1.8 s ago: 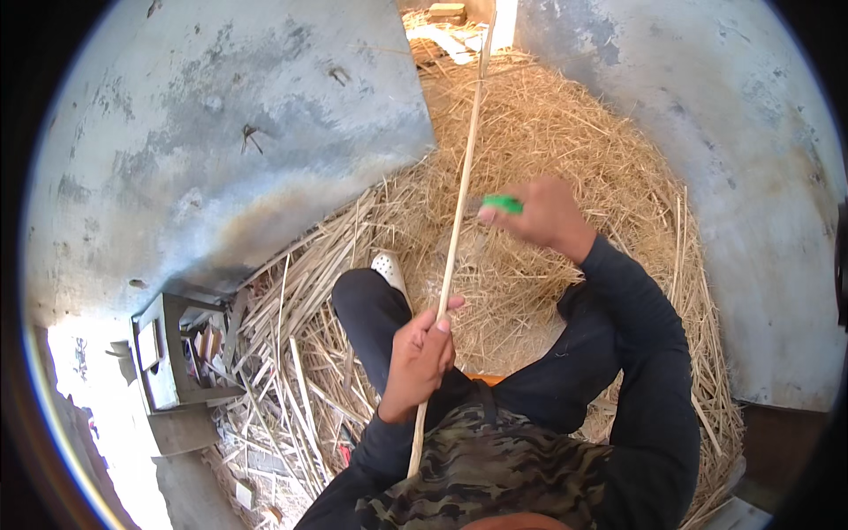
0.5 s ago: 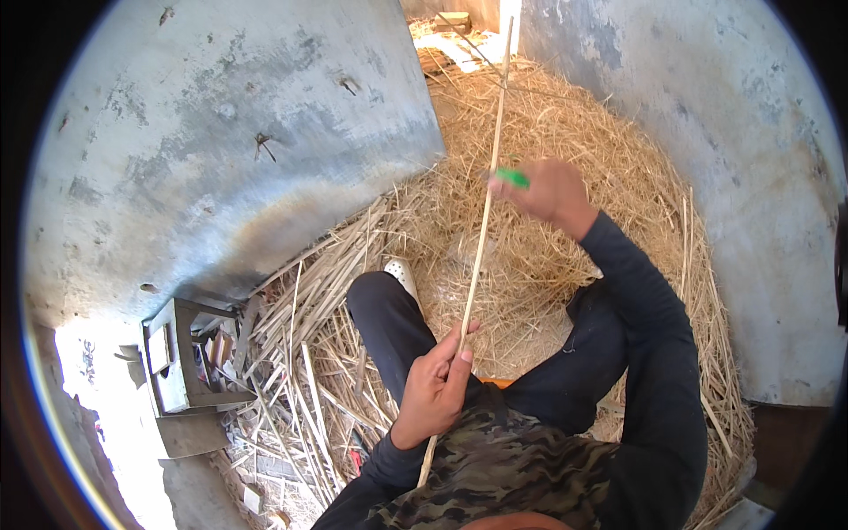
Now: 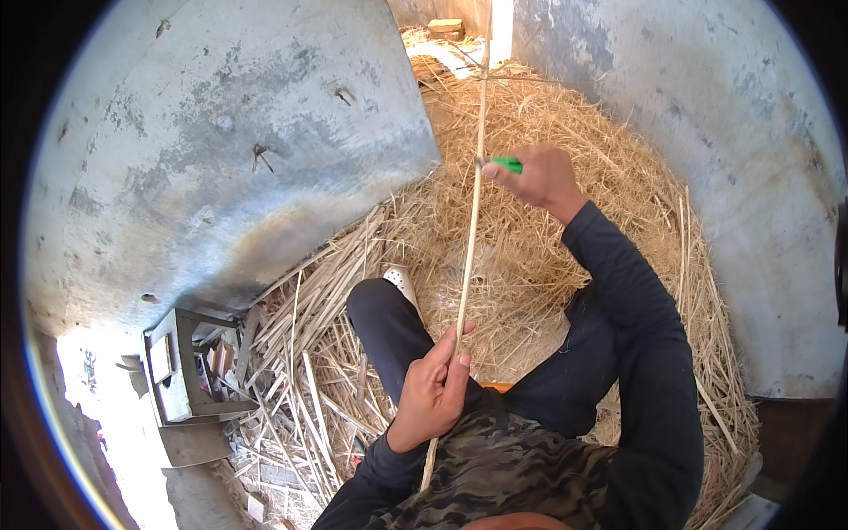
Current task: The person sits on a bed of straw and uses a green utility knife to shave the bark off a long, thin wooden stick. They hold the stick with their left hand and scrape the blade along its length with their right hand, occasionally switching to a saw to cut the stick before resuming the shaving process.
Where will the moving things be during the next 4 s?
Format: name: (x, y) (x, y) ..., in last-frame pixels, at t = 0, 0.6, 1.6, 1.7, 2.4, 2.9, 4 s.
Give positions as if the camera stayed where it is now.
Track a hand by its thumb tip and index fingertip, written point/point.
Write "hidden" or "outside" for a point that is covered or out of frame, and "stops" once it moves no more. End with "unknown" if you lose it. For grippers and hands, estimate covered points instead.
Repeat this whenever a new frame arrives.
long thin wooden stick: (473, 233) (510, 234) (459, 219) (459, 218) (510, 224) (471, 218) (541, 230)
green utility knife: (506, 164) (559, 111) (492, 216) (492, 216) (566, 110) (494, 276) (592, 114)
left hand: (466, 360)/(466, 322) (488, 355)/(496, 327) (452, 325)/(462, 300) (453, 327)/(463, 301) (475, 341)/(492, 325) (442, 315)/(461, 328) (485, 356)/(496, 378)
right hand: (482, 178)/(522, 183) (536, 98)/(567, 131) (469, 240)/(514, 218) (469, 235)/(515, 214) (543, 100)/(573, 133) (477, 292)/(506, 267) (572, 105)/(593, 133)

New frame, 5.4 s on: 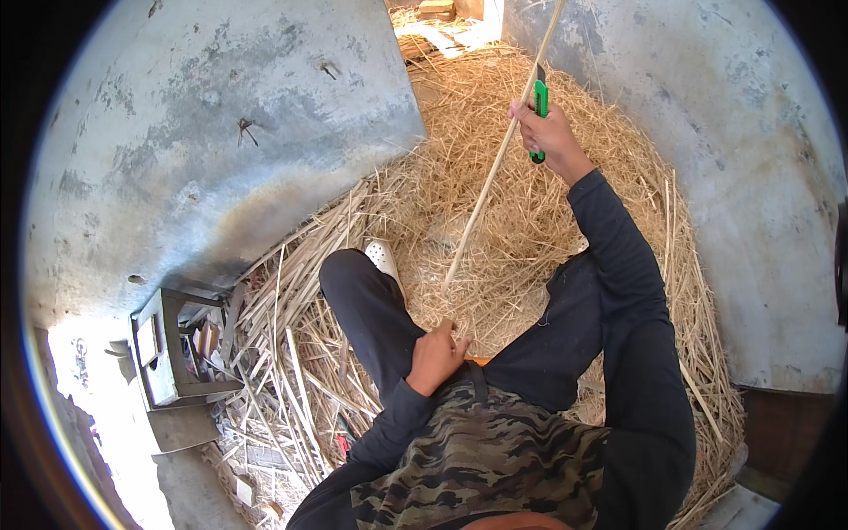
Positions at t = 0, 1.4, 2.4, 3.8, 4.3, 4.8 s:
long thin wooden stick: (513, 126) (362, 214) (310, 311) (370, 262) (374, 293) (396, 276)
green utility knife: (539, 113) (463, 228) (305, 353) (393, 285) (413, 293) (438, 286)
left hand: (468, 338)/(453, 331) (187, 227)/(272, 204) (148, 511)/(196, 462) (253, 321)/(331, 291) (281, 340)/(358, 300) (314, 311)/(391, 282)
right hand: (513, 103)/(514, 120) (446, 202)/(425, 238) (318, 357)/(324, 361) (392, 295)/(398, 308) (410, 304)/(416, 315) (442, 295)/(439, 304)

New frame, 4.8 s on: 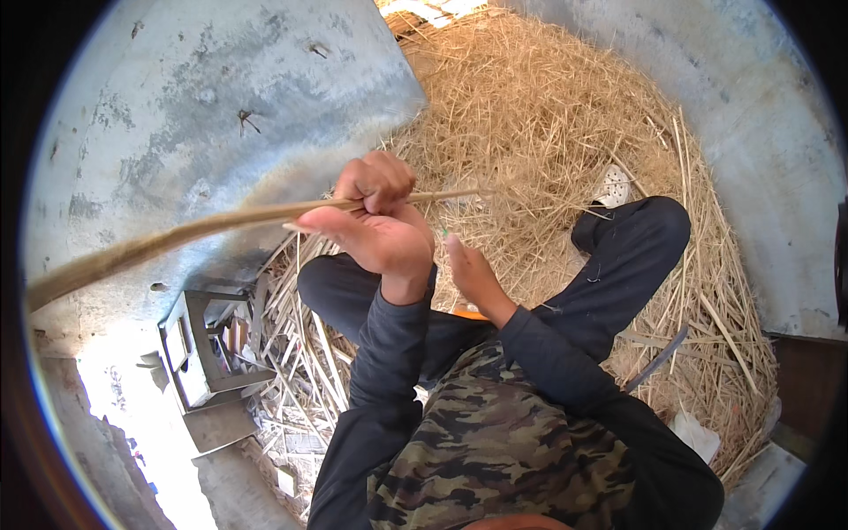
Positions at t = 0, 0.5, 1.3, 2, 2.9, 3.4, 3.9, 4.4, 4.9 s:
long thin wooden stick: (384, 200) (386, 173) (389, 176) (334, 246) (477, 138) (479, 139) (467, 114) (510, 146) (486, 117)
green utility knife: (449, 237) (421, 205) (469, 205) (407, 204) (476, 207) (481, 213) (487, 172) (563, 59) (496, 196)
left hand: (302, 239)/(385, 213) (274, 206)/(369, 186) (268, 218)/(353, 195) (229, 428)/(252, 360) (438, 245)/(454, 248) (447, 253)/(461, 262) (447, 244)/(462, 258) (468, 285)/(479, 297) (459, 262)/(463, 243)
right hand: (453, 244)/(453, 256) (427, 216)/(425, 229) (470, 208)/(471, 226) (376, 187)/(374, 222) (453, 216)/(488, 204) (465, 228)/(515, 208) (471, 179)/(517, 159) (541, 53)/(574, 77) (474, 209)/(517, 198)

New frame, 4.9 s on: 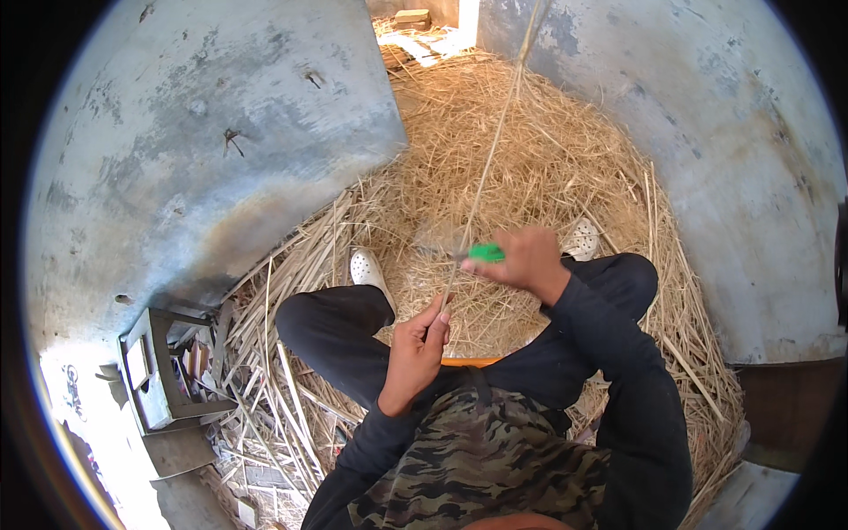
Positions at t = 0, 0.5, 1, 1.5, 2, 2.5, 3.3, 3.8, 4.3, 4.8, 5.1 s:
long thin wooden stick: (485, 175) (466, 177) (470, 174) (500, 194) (475, 189) (466, 192) (461, 192) (461, 189) (468, 195) (469, 195) (470, 181)
green utility knife: (486, 252) (470, 264) (497, 184) (552, 118) (486, 232) (484, 214) (477, 255) (471, 241) (504, 148) (474, 275) (476, 258)
left hand: (447, 313)/(451, 295) (437, 322)/(436, 305) (434, 323)/(432, 303) (446, 351)/(446, 332) (443, 332)/(453, 317) (438, 350)/(441, 332) (429, 348)/(427, 327) (430, 355)/(428, 336) (431, 355)/(430, 333) (441, 338)/(454, 328) (441, 337)/(451, 324)
right hand: (466, 264)/(504, 254) (459, 264)/(487, 236) (469, 209)/(512, 204) (528, 119)/(561, 140) (464, 254)/(505, 236) (468, 219)/(512, 211) (453, 293)/(506, 263) (450, 263)/(503, 241) (485, 159)/(529, 171) (457, 290)/(500, 262) (458, 269)/(506, 244)

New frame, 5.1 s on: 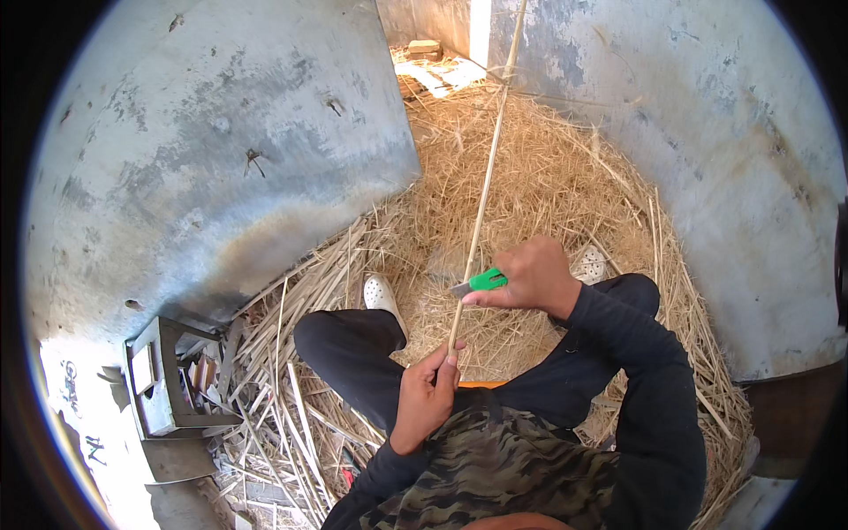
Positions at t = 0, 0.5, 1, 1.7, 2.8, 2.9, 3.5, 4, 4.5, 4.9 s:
long thin wooden stick: (482, 209) (496, 233) (473, 232) (480, 263) (469, 245) (464, 249) (487, 248) (454, 219) (404, 120) (435, 118)
green utility knife: (488, 281) (545, 144) (488, 292) (514, 198) (483, 287) (493, 227) hidden hidden (567, 415) (567, 415)
left hand: (455, 356)/(464, 344) (457, 380)/(463, 367) (450, 366)/(466, 363) (455, 398)/(470, 394) (436, 380)/(454, 392) (434, 379)/(453, 391) (450, 385)/(464, 394) (420, 330)/(433, 309) (372, 201)/(393, 176) (409, 199)/(419, 178)
right hand: (471, 291)/(516, 268) (513, 155)/(546, 174) (472, 306)/(513, 283) (489, 207)/(523, 206) (467, 296)/(512, 269) (472, 253)/(517, 237) (517, 143)/(556, 172) (641, 319)/(639, 328) (570, 418)/(571, 427) (579, 452)/(586, 456)

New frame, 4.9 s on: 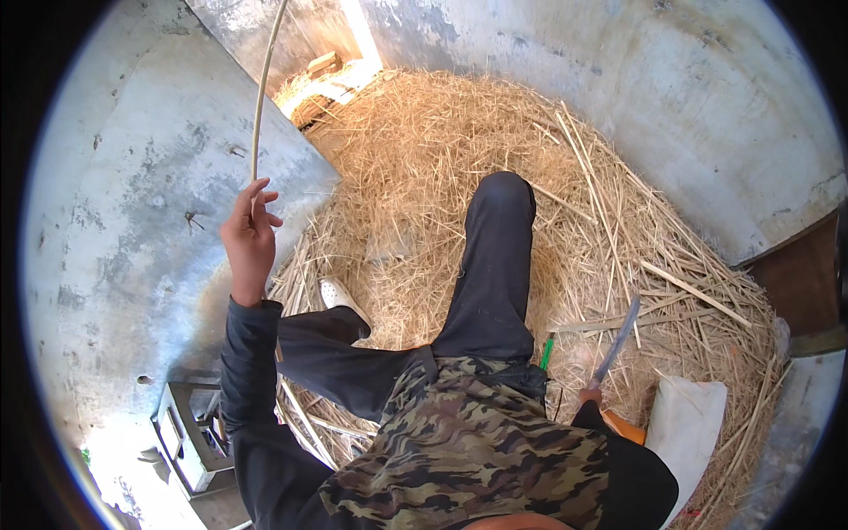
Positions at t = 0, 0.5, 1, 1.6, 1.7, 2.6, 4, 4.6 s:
long thin wooden stick: (257, 132) (197, 218) (209, 209) (263, 166) (276, 155) (299, 162) (281, 172) (276, 166)
long machete-like knife: (612, 352) (618, 348) (472, 157) (338, 173) (342, 186) (372, 196) (397, 262) (386, 190)
left hand: (260, 197)/(264, 179) (161, 243)/(161, 238) (187, 209)/(190, 211) (220, 140)/(221, 136) (241, 130)/(236, 124) (259, 103)/(259, 97) (232, 135)/(227, 137) (239, 130)/(232, 137)
right hand: (582, 388)/(593, 390) (594, 372)/(592, 376) (452, 232)/(455, 239) (351, 248)/(360, 252) (354, 248)/(364, 248) (380, 243)/(386, 248) (410, 294)/(413, 297) (389, 264)/(393, 258)

